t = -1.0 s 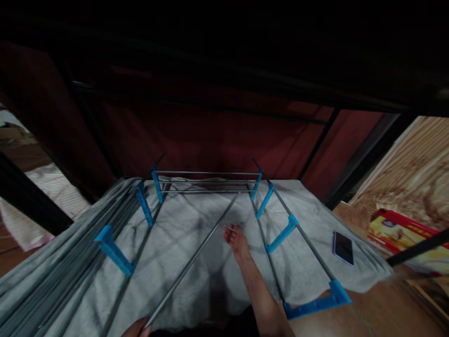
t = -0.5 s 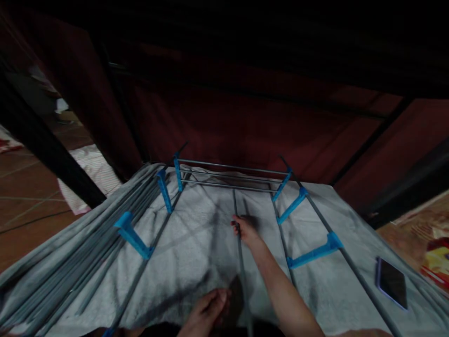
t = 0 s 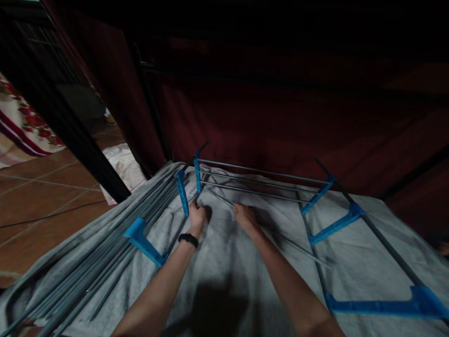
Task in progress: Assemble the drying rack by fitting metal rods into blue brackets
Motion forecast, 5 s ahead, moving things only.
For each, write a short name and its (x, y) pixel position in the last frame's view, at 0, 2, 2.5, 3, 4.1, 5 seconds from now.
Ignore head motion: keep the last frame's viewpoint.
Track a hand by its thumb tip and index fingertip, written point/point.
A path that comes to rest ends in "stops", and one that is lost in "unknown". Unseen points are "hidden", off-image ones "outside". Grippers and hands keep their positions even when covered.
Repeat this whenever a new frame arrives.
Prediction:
gray metal rod: (258, 222) (255, 203) (256, 205) (254, 200) (246, 197) (242, 196)
right hand: (235, 210)/(231, 209) (234, 202)/(229, 198) (229, 202)/(228, 201) (229, 197)/(229, 198) (228, 197)/(228, 197) (306, 216)/(309, 206)

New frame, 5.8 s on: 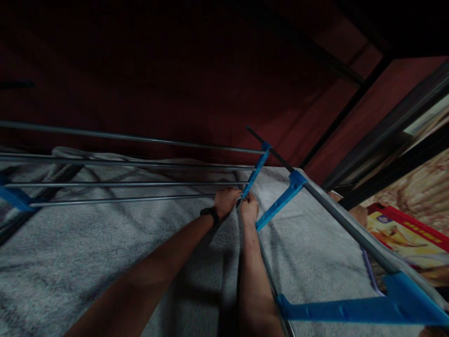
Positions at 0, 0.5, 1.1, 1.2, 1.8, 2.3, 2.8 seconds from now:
gray metal rod: (140, 198) (139, 199) (147, 198) (142, 199) (100, 242) stops
drying rack frame with blue brackets: (147, 239) (147, 239) (147, 239) (147, 239) (147, 239) (128, 320) (125, 302)
left hand: (240, 194)/(242, 196) (240, 195)/(241, 196) (234, 198)/(238, 196) (225, 203)/(232, 195) unknown

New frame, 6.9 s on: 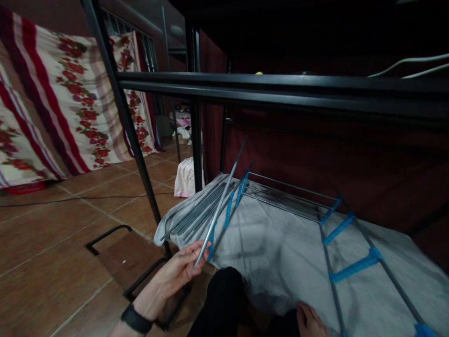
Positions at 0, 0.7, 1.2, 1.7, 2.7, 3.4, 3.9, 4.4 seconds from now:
gray metal rod: (223, 197) (256, 249) (265, 243) (282, 227) (280, 222) (280, 222) (280, 222) (269, 219)
left hand: (202, 255)/(207, 247) (216, 291)/(217, 282) (221, 271)/(232, 253) (244, 240)/(243, 230) (236, 209)/(236, 202) stops
right hand: (302, 312)/(296, 308) (254, 283)/(244, 261) (251, 252)/(244, 246) (266, 225)/(263, 220) (256, 214)/(256, 215) stops

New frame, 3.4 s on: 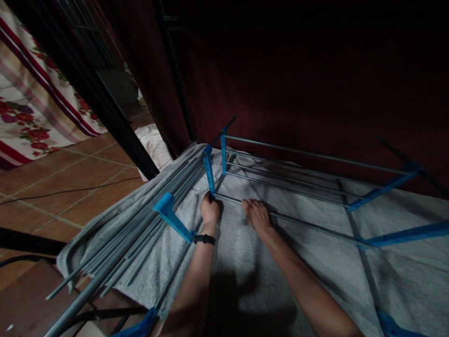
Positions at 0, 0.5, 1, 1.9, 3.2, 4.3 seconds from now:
gray metal rod: (284, 217) (285, 218) (267, 210) (268, 209) (259, 205) (254, 204)
right hand: (244, 207)/(243, 206) (243, 206)/(243, 208) (242, 207)/(241, 206) (386, 261)/(380, 247) (373, 236)/(365, 232) (368, 235)/(360, 236)

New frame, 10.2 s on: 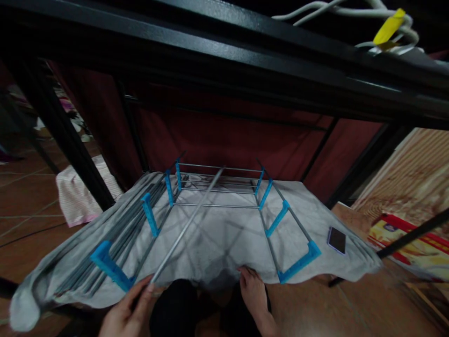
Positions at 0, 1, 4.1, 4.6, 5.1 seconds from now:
gray metal rod: (191, 220) (224, 222) (224, 213) (224, 214) (227, 211)
left hand: (144, 291)/(150, 279) (201, 226)/(207, 223) (186, 206)/(186, 206) (184, 206)/(185, 205) (188, 203)/(188, 204)
right hand: (245, 277)/(237, 270) (233, 221)/(233, 221) unknown

